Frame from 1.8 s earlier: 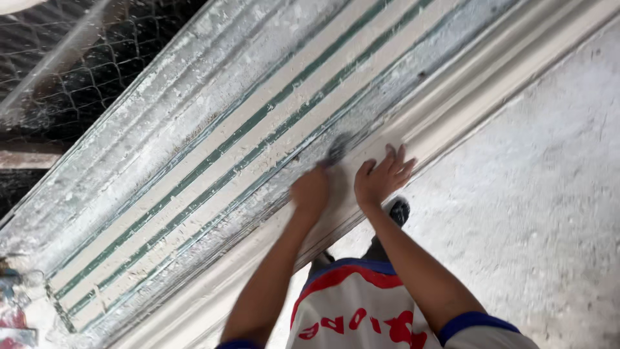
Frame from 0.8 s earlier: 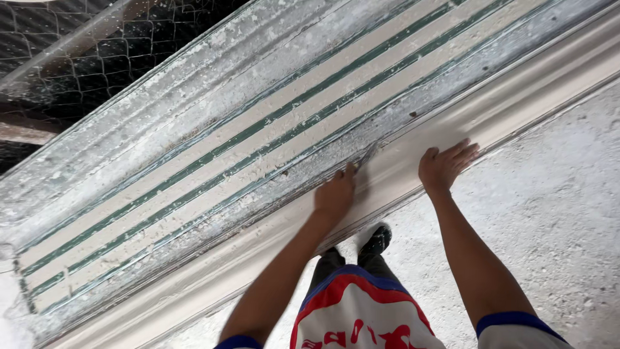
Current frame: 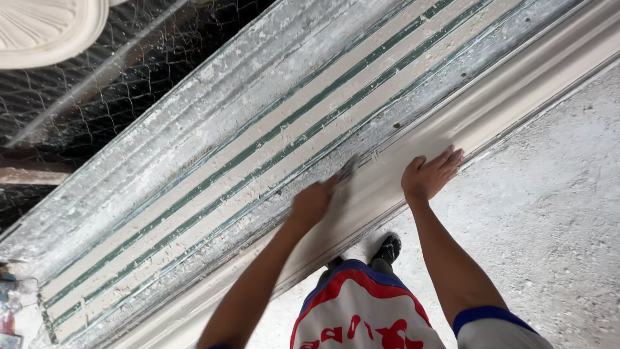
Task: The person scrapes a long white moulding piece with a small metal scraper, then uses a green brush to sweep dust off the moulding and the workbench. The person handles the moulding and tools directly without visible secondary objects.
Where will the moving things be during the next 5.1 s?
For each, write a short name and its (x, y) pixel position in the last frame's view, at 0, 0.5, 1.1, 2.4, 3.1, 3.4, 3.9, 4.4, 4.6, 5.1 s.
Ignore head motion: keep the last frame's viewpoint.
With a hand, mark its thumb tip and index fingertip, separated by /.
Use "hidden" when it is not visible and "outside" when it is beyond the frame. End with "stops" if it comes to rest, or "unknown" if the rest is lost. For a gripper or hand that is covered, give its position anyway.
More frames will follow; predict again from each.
small metal scraper with purple handle: (346, 170) (366, 167) (326, 194) (344, 185) (359, 175) (451, 107) (408, 148) (540, 66) (513, 72) (494, 93)
left hand: (332, 194)/(336, 176) (345, 191)/(349, 182) (324, 203)/(318, 198) (340, 196)/(336, 188) (355, 187)/(348, 175) (441, 118)/(430, 118) (391, 172)/(398, 152) (513, 89)/(518, 78) (497, 85)/(502, 74) (480, 108)/(472, 108)
right hand: (425, 158)/(456, 145) (421, 162)/(454, 151) (419, 170)/(451, 156) (415, 171)/(436, 154) (460, 159)/(485, 138) (470, 139)/(499, 119) (521, 111)/(548, 91) (538, 116)/(571, 89) (574, 97)/(584, 80) (597, 89)/outside

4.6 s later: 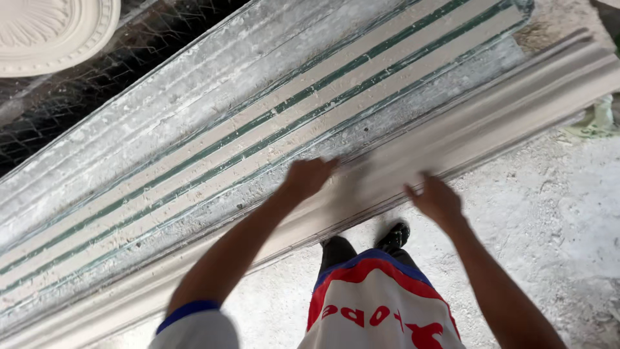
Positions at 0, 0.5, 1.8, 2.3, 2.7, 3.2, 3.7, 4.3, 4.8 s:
small metal scraper with purple handle: (347, 159) (340, 172) (314, 199) (441, 146) (333, 170) (412, 133) (335, 186) (433, 146) (509, 115)
left hand: (330, 171)/(338, 159) (323, 187)/(321, 183) (296, 219)/(308, 203) (413, 167)/(416, 160) (326, 181)/(327, 169) (400, 151)/(395, 137) (326, 200)/(334, 188) (416, 163)/(421, 153) (485, 133)/(483, 131)
right hand: (404, 188)/(425, 169) (436, 179)/(474, 148) (435, 183)/(469, 154) (438, 180)/(470, 150) (528, 133)/(547, 113) (537, 98)/(562, 85) (547, 103)/(570, 91) (555, 111)/(576, 97) (556, 115)/(576, 99)

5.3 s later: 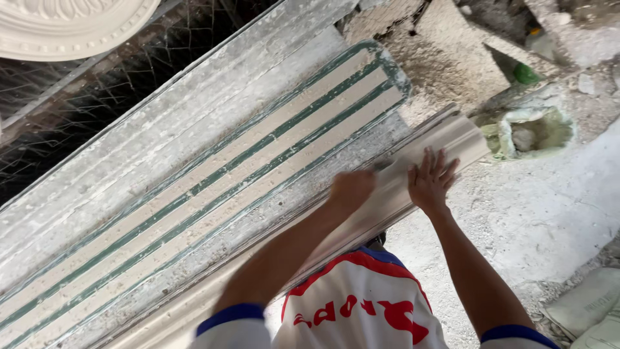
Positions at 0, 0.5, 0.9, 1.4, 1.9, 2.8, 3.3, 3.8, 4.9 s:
small metal scraper with purple handle: (379, 166) (273, 223) (381, 149) (305, 200) (412, 129) (355, 177) (393, 159) (419, 138) (444, 106)
left hand: (355, 188)/(355, 182) (264, 237)/(264, 230) (366, 167)/(360, 167) (297, 213)/(293, 205) (399, 146)/(395, 139) (346, 194)/(353, 180) (378, 172)/(381, 159) (406, 154)/(410, 140) (427, 129)/(419, 124)
right hand: (411, 168)/(428, 149) (416, 172)/(432, 153) (408, 171)/(424, 152) (470, 128)/(485, 117) (490, 129)/(495, 119) (483, 128)/(483, 118) (483, 127)/(485, 117) (481, 126)/(479, 117) (478, 124)/(475, 116)

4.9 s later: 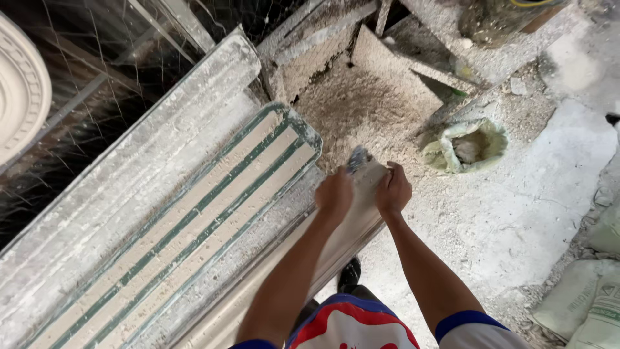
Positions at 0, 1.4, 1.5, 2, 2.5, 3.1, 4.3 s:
small metal scraper with purple handle: (355, 161) (335, 178) (341, 174) (355, 159) (337, 171) (239, 317) outside
left hand: (342, 185)/(335, 180) (326, 190)/(322, 185) (328, 193)/(325, 182) (346, 173)/(347, 166) (328, 189)/(326, 177) (252, 339)/(236, 325) outside
right hand: (391, 173)/(388, 164) (391, 172)/(389, 164) (391, 170)/(388, 162) (388, 168)/(387, 160) (395, 162)/(393, 152) (364, 137)/(366, 123) outside

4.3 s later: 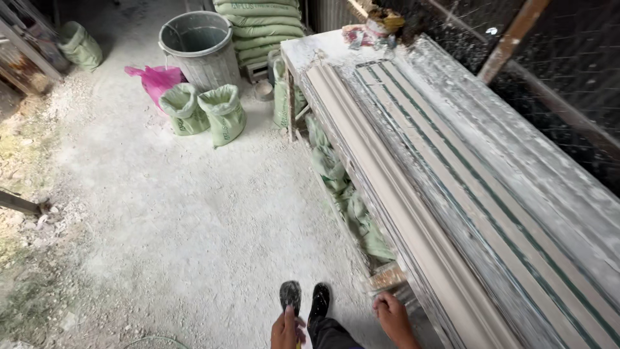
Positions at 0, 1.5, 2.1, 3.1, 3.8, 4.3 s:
small metal scraper with purple handle: (290, 302) (323, 77) (330, 91) (333, 96) stops
left hand: (289, 302)/(302, 316) (315, 76)/(323, 71) (322, 80)/(325, 78) (323, 78)/(323, 80) (324, 80)/(324, 81) (324, 84)/(327, 83)
right hand: (378, 298)/(374, 302) (322, 82)/(329, 80) (329, 93)/(334, 92) stops

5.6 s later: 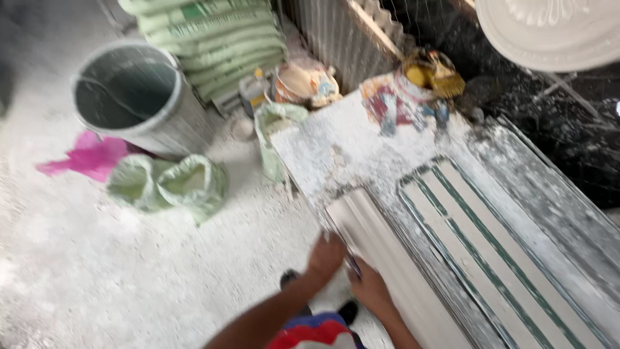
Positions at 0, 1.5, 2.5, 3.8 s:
small metal scraper with purple handle: (351, 262) (357, 262) (334, 244) (347, 277)
left hand: (341, 257)/(340, 248) (348, 258)/(345, 255) (328, 254)/(330, 247) (327, 256)/(330, 246)
right hand: (351, 272)/(353, 259) (356, 268)/(360, 255) (338, 269)/(342, 255) (338, 275)/(341, 259)

